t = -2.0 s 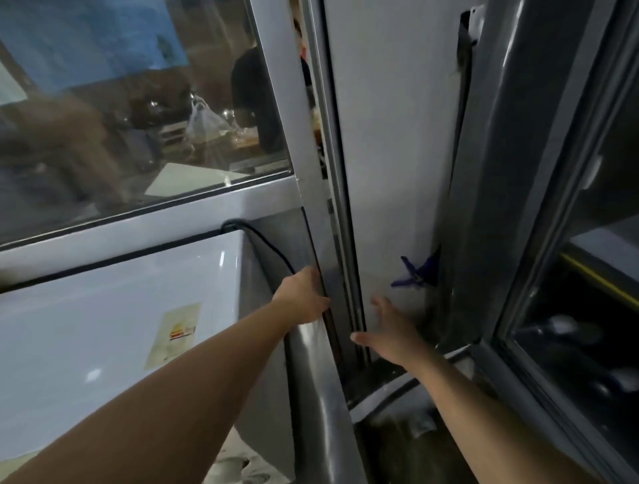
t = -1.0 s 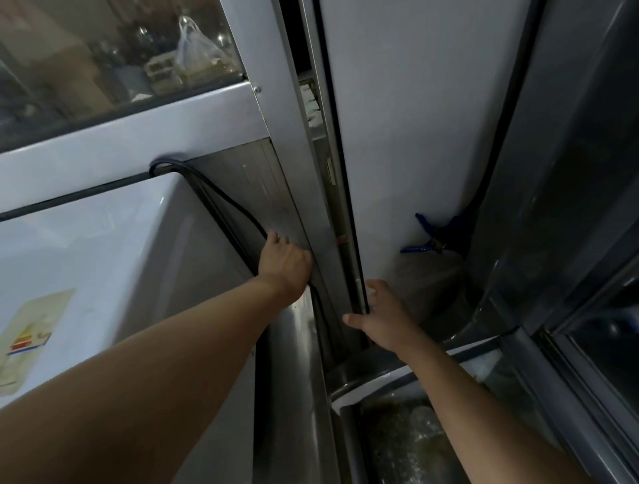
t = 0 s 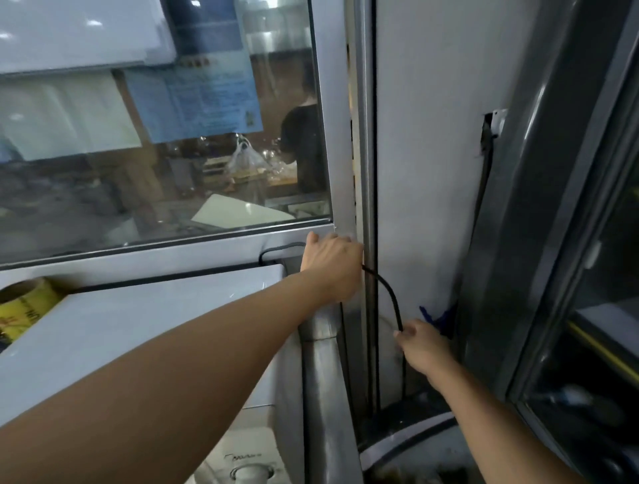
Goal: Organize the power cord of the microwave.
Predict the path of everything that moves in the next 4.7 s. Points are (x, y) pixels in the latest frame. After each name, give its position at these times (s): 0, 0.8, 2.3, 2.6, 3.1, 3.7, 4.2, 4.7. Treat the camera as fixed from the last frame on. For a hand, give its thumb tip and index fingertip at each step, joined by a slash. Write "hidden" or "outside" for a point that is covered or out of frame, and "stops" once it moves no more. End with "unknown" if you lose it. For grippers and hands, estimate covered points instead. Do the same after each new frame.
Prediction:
black microwave power cord: (387, 286) (374, 302) (393, 292) (453, 217) (493, 133) (499, 62) (505, 82) (479, 189)
left hand: (353, 260)/(355, 258) (336, 258)/(342, 261) (279, 287)/(301, 290) (284, 246)/(305, 252) (341, 205)/(327, 189) (386, 257)/(361, 192) (351, 223)/(329, 218) (325, 223)/(325, 220)
right hand: (393, 328)/(391, 324) (379, 327)/(378, 329) (422, 329)/(409, 343) (466, 263)/(454, 275) (481, 202)/(473, 211) (478, 147)/(464, 152) (483, 164)/(467, 166) (463, 253)/(479, 248)

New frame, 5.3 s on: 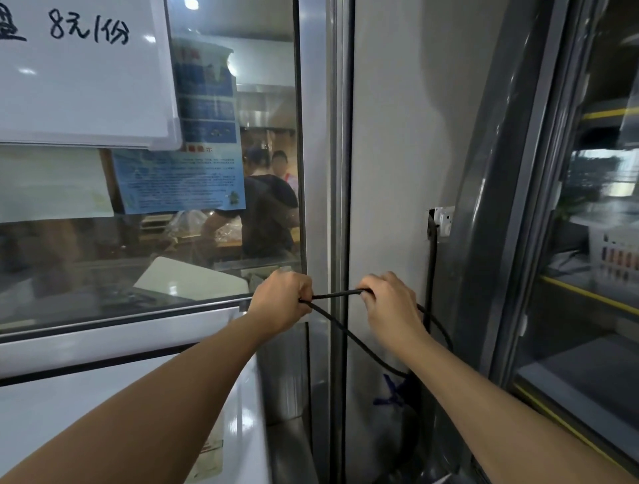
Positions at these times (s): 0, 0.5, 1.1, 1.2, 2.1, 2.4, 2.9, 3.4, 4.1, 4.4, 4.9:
black microwave power cord: (351, 292) (353, 308) (372, 318) (367, 327) (343, 334) (282, 325) (274, 328) (265, 336) (259, 333) (261, 339) (262, 337)
left hand: (309, 305)/(307, 303) (285, 314)/(278, 313) (278, 313)/(274, 311) (272, 312)/(268, 310) (266, 326)/(266, 321) (252, 328)/(248, 323) (238, 326)/(241, 322) (238, 327)/(242, 326) (222, 325)/(226, 325) (224, 331)/(226, 330) (217, 329)/(220, 330)
right hand: (362, 287)/(356, 286) (382, 304)/(374, 309) (290, 323)/(299, 298) (291, 323)/(301, 300) (283, 321)/(289, 318) (282, 327)/(287, 329) (276, 331)/(279, 330) (266, 348)/(268, 346) (274, 359)/(261, 350) (273, 363)/(263, 365) (281, 365)/(265, 355)

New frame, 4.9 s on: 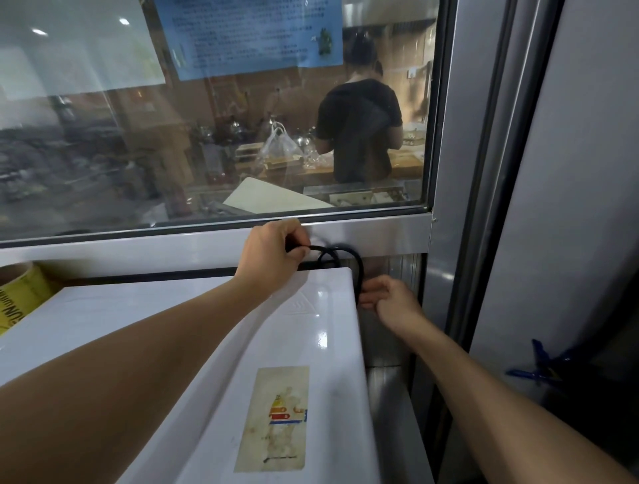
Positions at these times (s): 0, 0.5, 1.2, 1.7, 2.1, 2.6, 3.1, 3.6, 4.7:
black microwave power cord: (359, 267) (366, 274) (378, 282) (380, 283) (361, 274) (356, 271) (366, 275) (364, 275) (377, 272)
left hand: (301, 250)/(305, 250) (309, 269)/(310, 263) (330, 282)/(321, 258) (332, 284)/(323, 261) (302, 258)/(306, 252) (290, 274)/(293, 270) (331, 287)/(312, 276) (291, 270)/(281, 265) (298, 285)/(293, 261)
right hand: (382, 306)/(361, 290) (370, 306)/(368, 285) (375, 306)/(378, 279) (378, 302)/(382, 272) (368, 297)/(359, 274) (373, 308)/(358, 284) (377, 303)/(366, 272) (375, 302)/(364, 267) (378, 305)/(379, 263)

